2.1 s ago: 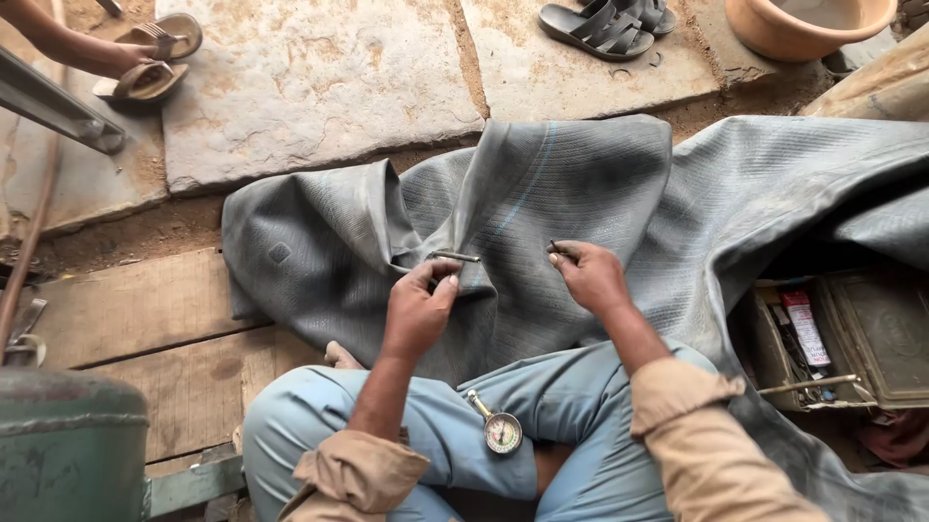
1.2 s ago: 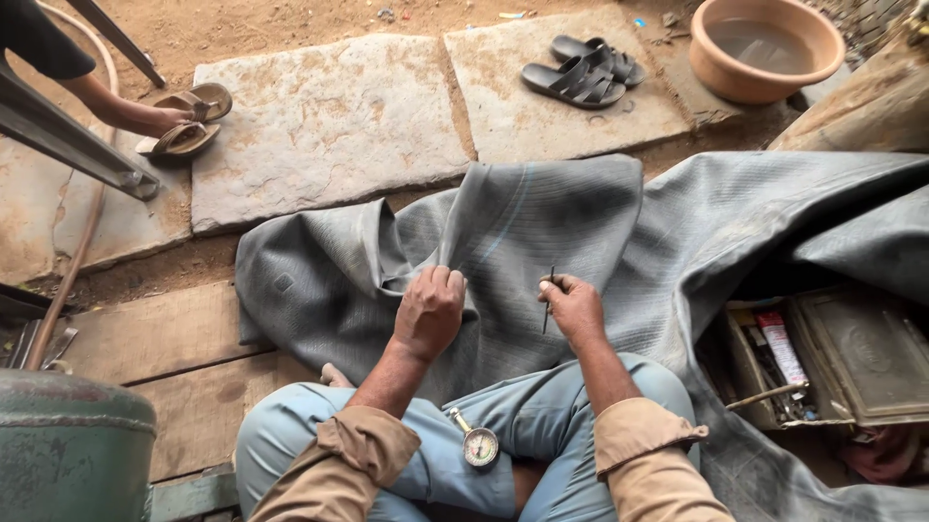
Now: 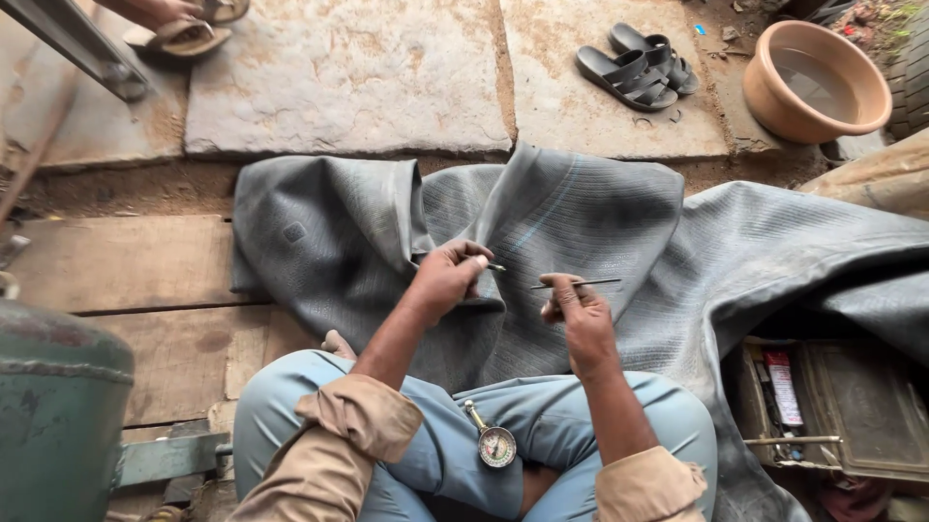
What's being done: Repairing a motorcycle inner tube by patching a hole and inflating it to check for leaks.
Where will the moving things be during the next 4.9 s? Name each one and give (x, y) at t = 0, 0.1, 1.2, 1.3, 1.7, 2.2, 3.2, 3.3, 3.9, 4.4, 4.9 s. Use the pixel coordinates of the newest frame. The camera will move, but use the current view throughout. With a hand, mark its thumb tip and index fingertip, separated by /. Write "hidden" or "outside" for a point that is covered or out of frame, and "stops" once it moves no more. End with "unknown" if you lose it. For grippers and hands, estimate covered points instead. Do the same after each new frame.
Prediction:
L-shaped metal valve tool: (578, 283) (583, 282) (561, 274) (559, 273) (568, 279) (556, 281) (557, 280) (553, 279) (560, 284) (548, 276) (541, 285)
left hand: (482, 259)/(488, 258) (492, 270)/(497, 261) (509, 276)/(515, 266) (510, 276)/(515, 266) (515, 277)/(519, 269) (515, 274)/(517, 266) (516, 276)/(518, 267) (515, 275)/(518, 266) (515, 277)/(517, 267) (514, 274)/(517, 265) (520, 281)/(525, 273)
right hand: (563, 282)/(547, 283) (559, 280)/(545, 277) (541, 271)/(539, 265) (539, 271)/(537, 265) (535, 270)/(539, 273) (534, 279)/(534, 264) (540, 280)/(545, 268) (539, 282)/(542, 265) (542, 286)/(543, 270) (560, 310)/(588, 264) (564, 296)/(571, 288)

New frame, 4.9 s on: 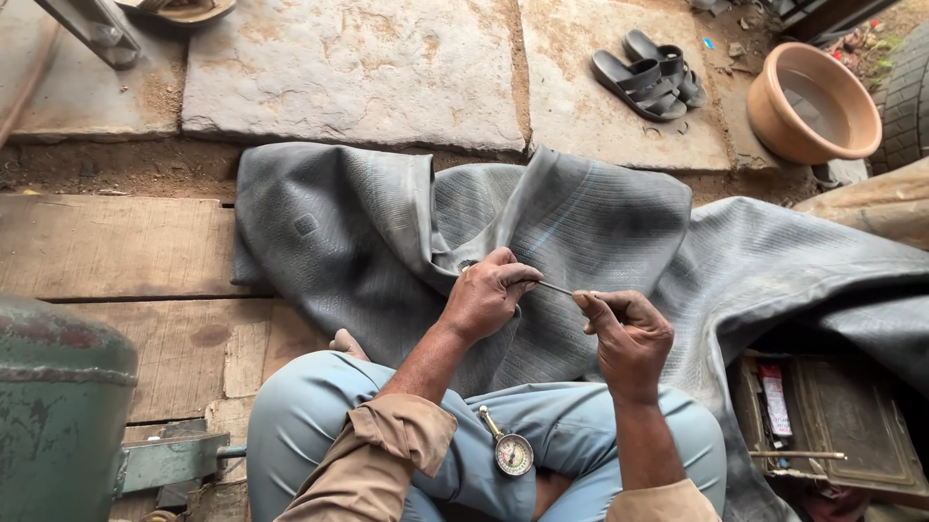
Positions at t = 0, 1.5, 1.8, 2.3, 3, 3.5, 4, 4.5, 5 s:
grey rubber inner tube: (464, 244) (461, 231) (461, 231) (461, 231) (461, 231) (461, 231) (452, 245) (456, 189) outside
dial tyre pressure gauge: (512, 452) (512, 452) (512, 452) (472, 418) (519, 344) (651, 331) (601, 325) (654, 219) hidden
metal toolbox with hinged lid: (827, 421) (767, 396) (783, 377) (768, 387) stops
left hand: (536, 286)/(541, 278) (470, 347)/(450, 335) (476, 361)/(463, 352) outside (368, 464)/(388, 408) (284, 274)/(265, 295) (298, 291)/(285, 328) (268, 126)/(257, 156) unknown
right hand: (585, 302)/(591, 294) (816, 409)/(851, 416) (798, 378)/(786, 381) (478, 462)/(468, 437) (514, 340)/(514, 317) (663, 269)/(656, 295) (577, 312)/(594, 336) (631, 205)/(632, 214) outside

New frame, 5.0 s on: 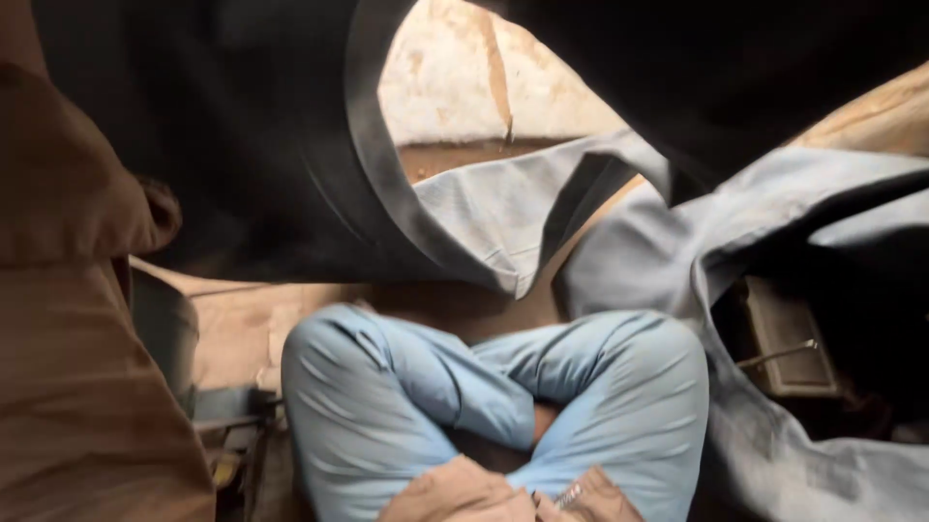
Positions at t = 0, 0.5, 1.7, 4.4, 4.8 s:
grey rubber inner tube: (334, 145) (477, 195) (444, 272) (444, 272) (418, 236)
dial tyre pressure gauge: hidden hidden (526, 345) (316, 349) (332, 362)
right hand: (840, 6)/(834, 20) (743, 176)/(747, 187) (614, 310)/(638, 283) unknown

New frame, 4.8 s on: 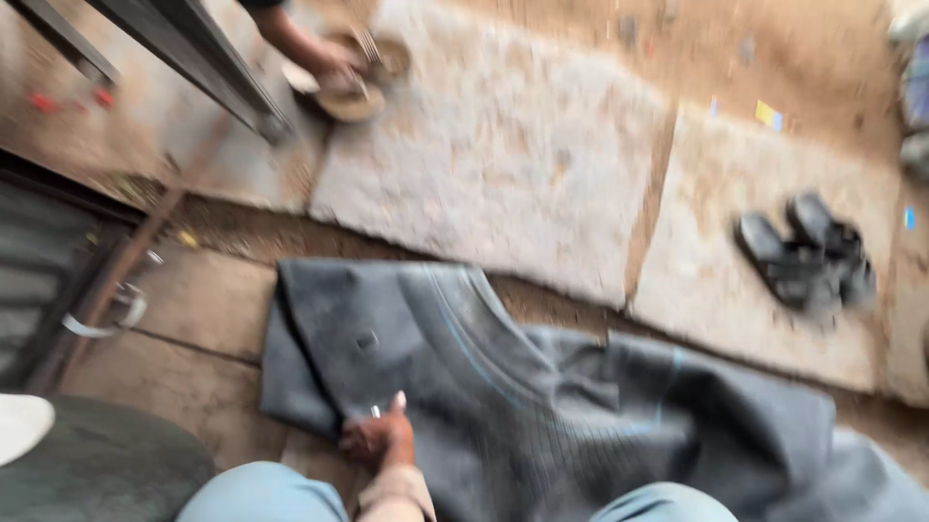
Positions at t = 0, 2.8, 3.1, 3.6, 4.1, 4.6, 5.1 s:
grey rubber inner tube: (530, 413) hidden hidden hidden hidden outside outside
dial tyre pressure gauge: (373, 421) outside outside hidden outside outside outside
left hand: (400, 399)/(347, 439) outside outside unknown
right hand: (594, 479)/(583, 499) outside outside unknown

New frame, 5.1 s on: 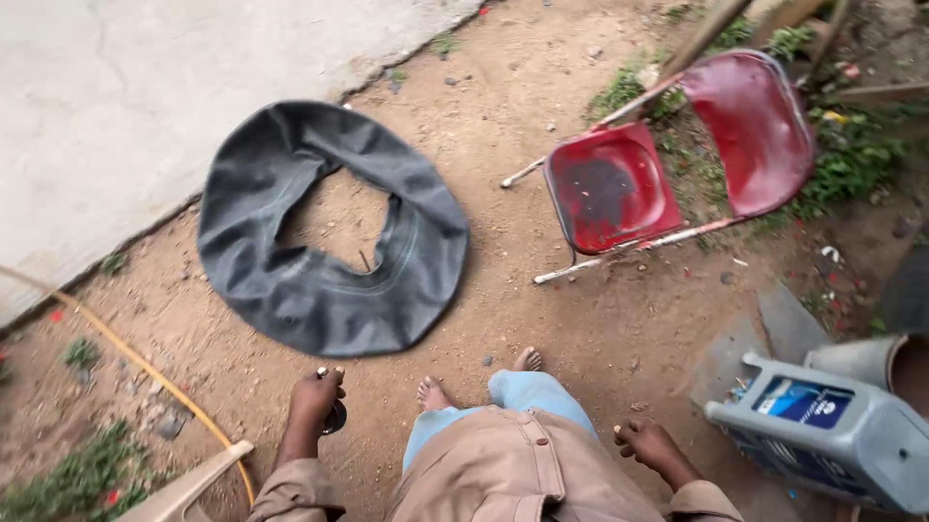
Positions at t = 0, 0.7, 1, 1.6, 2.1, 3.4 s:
dial tyre pressure gauge: (331, 412) (438, 384) (453, 471) (506, 369) (579, 259) (605, 417)
red metal folding chair: (671, 167) (671, 167) (705, 184) (709, 144) (800, 82) hidden
left hand: (339, 369)/(339, 379) (472, 340)/(467, 347) (468, 415)/(468, 424) (519, 319)/(520, 322) (616, 208)/(602, 209) (598, 374)/(601, 376)
right hand: (615, 425)/(616, 439) (703, 337)/(706, 338) (800, 208)/(844, 200) (756, 164)/(767, 172) (905, 87)/(905, 85) unknown

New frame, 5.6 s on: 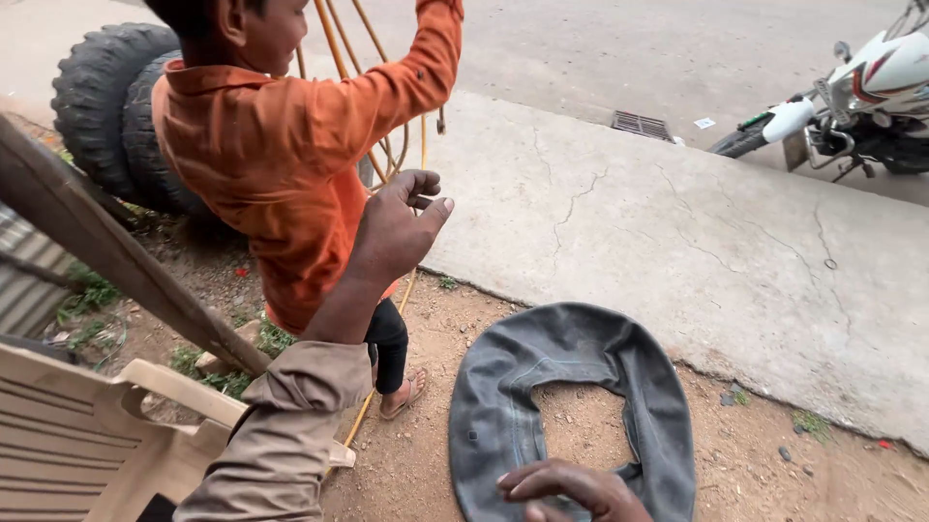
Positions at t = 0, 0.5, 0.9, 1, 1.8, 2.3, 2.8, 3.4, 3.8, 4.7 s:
grey rubber inner tube: (572, 421) (572, 421) (572, 421) (572, 421) (572, 421) (572, 421) (560, 436) (576, 426) (562, 418) (567, 419)
yellow air hose with nozzle: (385, 152) (385, 152) (444, 283) (459, 295) (664, 473) (678, 371) (640, 421) (602, 414) (602, 431) (615, 434)
left hand: (448, 202)/(434, 183) (506, 294)/(489, 286) (449, 330)/(444, 330) (456, 331)/(454, 325) outside (513, 480)/(503, 465) (563, 492)/(567, 486) (563, 485)/(558, 484) (573, 457)/(572, 456) (583, 436)/(578, 451)

